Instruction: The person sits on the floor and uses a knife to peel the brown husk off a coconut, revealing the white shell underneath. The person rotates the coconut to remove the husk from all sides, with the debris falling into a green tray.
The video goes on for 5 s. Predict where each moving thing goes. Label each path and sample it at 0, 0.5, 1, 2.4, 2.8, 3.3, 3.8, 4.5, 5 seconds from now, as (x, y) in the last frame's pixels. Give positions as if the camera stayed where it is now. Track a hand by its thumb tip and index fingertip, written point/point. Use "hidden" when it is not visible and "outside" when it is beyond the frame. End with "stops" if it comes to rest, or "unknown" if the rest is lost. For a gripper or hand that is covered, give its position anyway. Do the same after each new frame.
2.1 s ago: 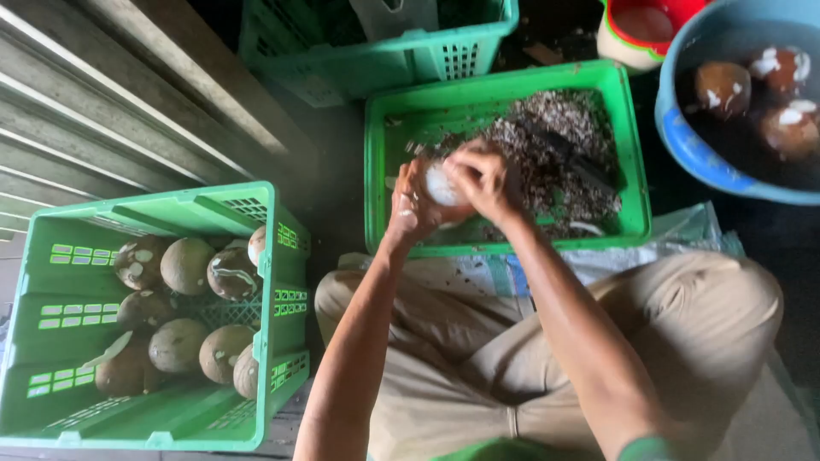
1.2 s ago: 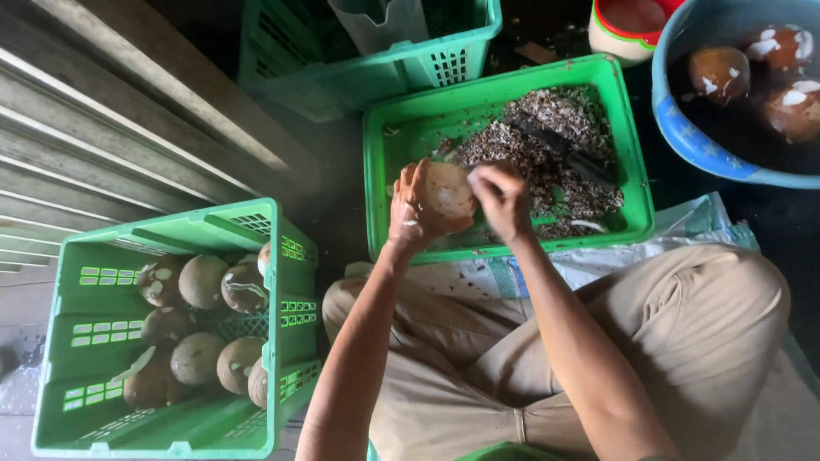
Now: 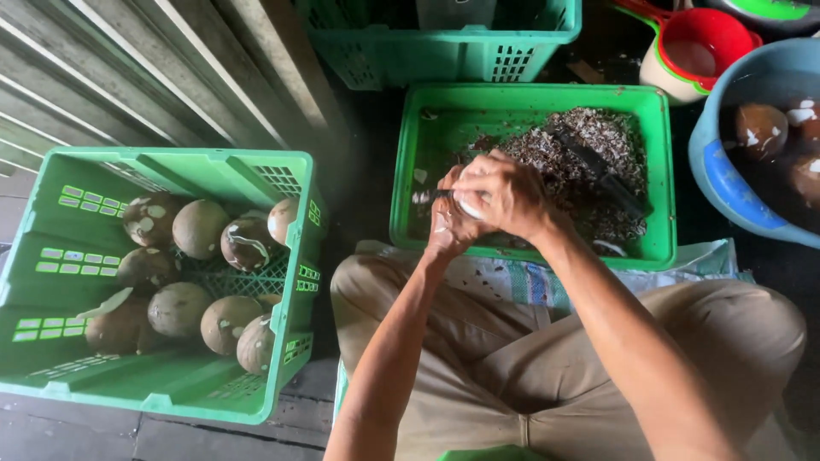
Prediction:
partly peeled coconut: (470, 205) (498, 191) stops
small peeling knife: (439, 195) (544, 159) (496, 155) (497, 162) (519, 160) (547, 166) (508, 149) (512, 153) (542, 156)
left hand: (506, 217)/(473, 171) (512, 229)/(489, 154) (510, 235)/(493, 168) (513, 229)/(489, 162) (515, 229)/(498, 163) (498, 208)/(476, 167) (518, 225)/(498, 164) (515, 223)/(495, 163) (519, 226)/(490, 172)
right hand: (465, 190)/(462, 192) (550, 173)/(545, 176) (502, 167)/(502, 159) (501, 169)/(500, 166) (514, 163)/(520, 157) (547, 169)/(540, 172) (508, 156)/(513, 153) (516, 160)/(520, 159) (547, 170)/(543, 171)

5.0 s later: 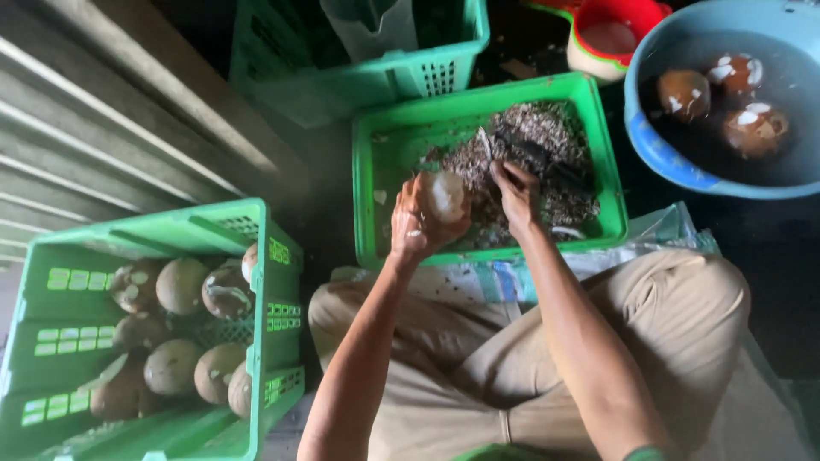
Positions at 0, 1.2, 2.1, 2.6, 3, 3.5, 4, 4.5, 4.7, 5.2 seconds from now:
partly peeled coconut: (442, 201) (435, 200) (440, 196) (439, 199) (438, 197) (434, 190) (432, 193) (428, 193) (428, 193) (434, 190)
small peeling knife: (489, 154) (431, 159) (483, 171) (449, 166) (443, 174) (450, 170) (452, 166) (477, 169) (440, 178) (416, 152)
left hand: (470, 227)/(434, 181) (458, 227)/(423, 173) (456, 236)/(420, 159) (457, 227)/(425, 164) (455, 218)/(420, 159) (455, 215)/(412, 159) (456, 220)/(408, 161) (454, 215)/(400, 150) (454, 218)/(410, 161) (458, 218)/(416, 166)
right hand: (497, 167)/(494, 167) (439, 166)/(439, 161) (483, 178)/(482, 178) (446, 172)/(450, 169) (443, 181)/(445, 176) (455, 186)/(461, 180) (450, 176)/(455, 172) (481, 178)/(480, 177) (445, 190)/(446, 185) (427, 160)/(426, 158)

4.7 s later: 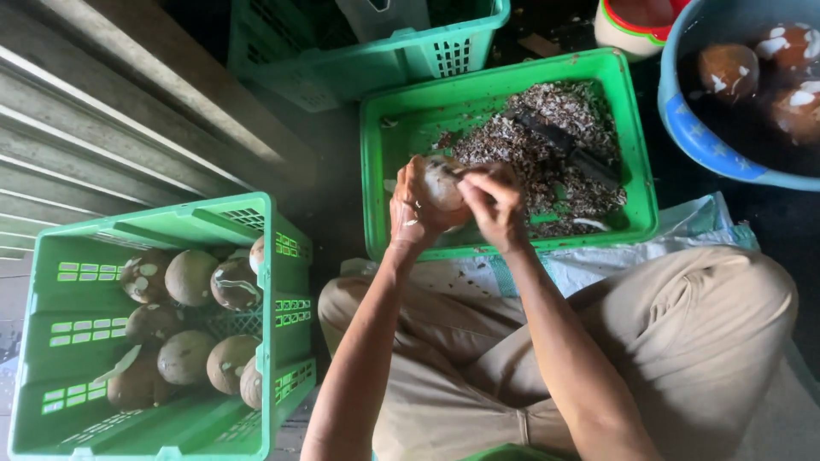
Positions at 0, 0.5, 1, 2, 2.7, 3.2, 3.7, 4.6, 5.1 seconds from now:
partly peeled coconut: (442, 190) (448, 186) (450, 195) (449, 195) (459, 196) (452, 198) (446, 191) (448, 202) (449, 202)
small peeling knife: (455, 173) (429, 147) (453, 168) (415, 197) (465, 156) (454, 162) (426, 196) (437, 171) (422, 188)
left hand: (470, 216)/(421, 155) (475, 217)/(429, 160) (454, 204)/(428, 153) (476, 209)/(433, 162) (481, 214)/(435, 164) (478, 214)/(431, 167) (471, 203)/(433, 165) (473, 220)/(449, 168) (474, 223)/(448, 176)
right hand: (460, 186)/(461, 180) (441, 155)/(439, 153) (456, 177)/(457, 174) (432, 196)/(432, 191) (470, 169)/(474, 161) (464, 172)/(468, 166) (443, 204)/(447, 198) (449, 183)/(453, 181) (443, 191)/(444, 190)

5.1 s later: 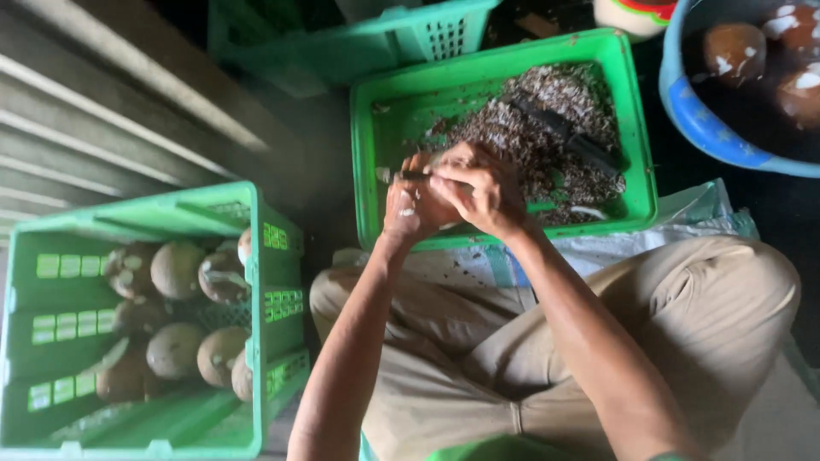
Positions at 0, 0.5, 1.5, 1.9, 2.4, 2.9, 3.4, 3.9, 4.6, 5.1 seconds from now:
small peeling knife: (411, 175) (406, 174) (486, 162) (441, 144) (406, 186) (402, 196) (498, 132) (409, 168) (424, 155) (499, 147)
left hand: (465, 211)/(439, 162) (452, 191)/(433, 150) (470, 218)/(439, 151) (463, 217)/(444, 153) (465, 210)/(434, 158) (469, 219)/(437, 174) (466, 207)/(429, 159) (464, 220)/(429, 159) (477, 216)/(426, 154) (481, 212)/(424, 147)
right hand: (432, 179)/(434, 177) (430, 183)/(432, 181) (484, 159)/(482, 167) (451, 157)/(452, 157) (431, 189)/(427, 184) (425, 194)/(420, 187) (494, 139)/(491, 139) (435, 175)/(436, 175) (442, 166)/(442, 165) (507, 155)/(498, 166)

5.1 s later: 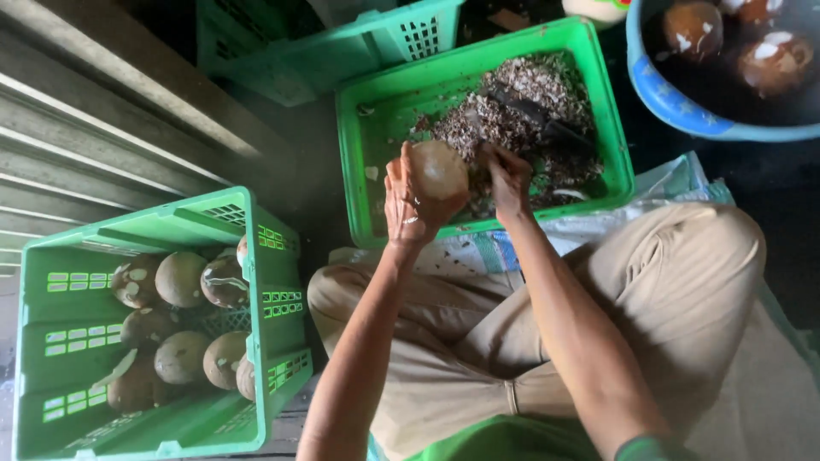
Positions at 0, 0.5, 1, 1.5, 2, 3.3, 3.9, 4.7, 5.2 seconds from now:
partly peeled coconut: (436, 174) (443, 181) (434, 178) (433, 180) (435, 177) (447, 172) (459, 174) stops
small peeling knife: (482, 141) (428, 136) (455, 148) (447, 150) (429, 134) (421, 176) (491, 144) (466, 138) (490, 151)
left hand: (468, 202)/(408, 144) (464, 211)/(419, 144) (459, 205)/(406, 144) (461, 209)/(402, 150) (461, 207)/(410, 148) (472, 201)/(426, 152) (478, 213)/(429, 143) (488, 213)/(429, 148) (475, 211)/(422, 149)
right hand: (490, 148)/(482, 159) (431, 142)/(435, 140) (457, 145)/(460, 143) (448, 161)/(450, 160) (435, 141)/(440, 139) (446, 181)/(441, 176) (489, 147)/(488, 149) (474, 145)/(473, 142) (494, 164)/(494, 154)

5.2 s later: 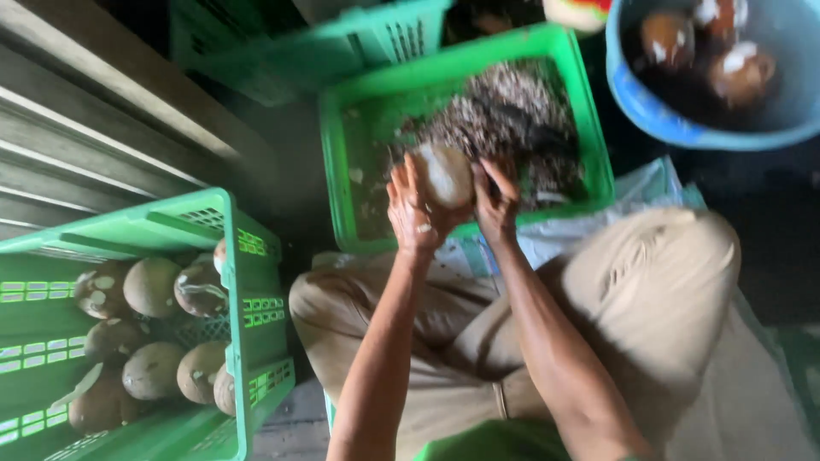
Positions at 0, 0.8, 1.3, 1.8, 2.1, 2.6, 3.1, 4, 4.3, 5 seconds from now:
partly peeled coconut: (443, 177) (428, 174) (424, 184) (429, 175) (429, 175) (426, 172) (426, 170) (411, 173) (402, 168) (411, 170)
small peeling knife: (473, 156) (435, 123) (407, 160) (442, 142) (430, 136) (402, 141) (438, 138) (466, 133) (379, 160) (461, 125)
left hand: (458, 216)/(404, 153) (438, 218)/(408, 142) (446, 214)/(405, 148) (445, 212)/(401, 144) (445, 213)/(400, 144) (453, 212)/(403, 146) (448, 210)/(397, 141) (423, 216)/(397, 130) (433, 199)/(387, 132) (433, 204)/(389, 138)
right hand: (476, 169)/(476, 159) (444, 138)/(443, 136) (430, 162)/(428, 159) (452, 147)/(448, 142) (433, 148)/(436, 144) (418, 159)/(418, 157) (445, 154)/(445, 151) (469, 148)/(466, 150) (403, 164)/(404, 162) (466, 136)/(464, 137)

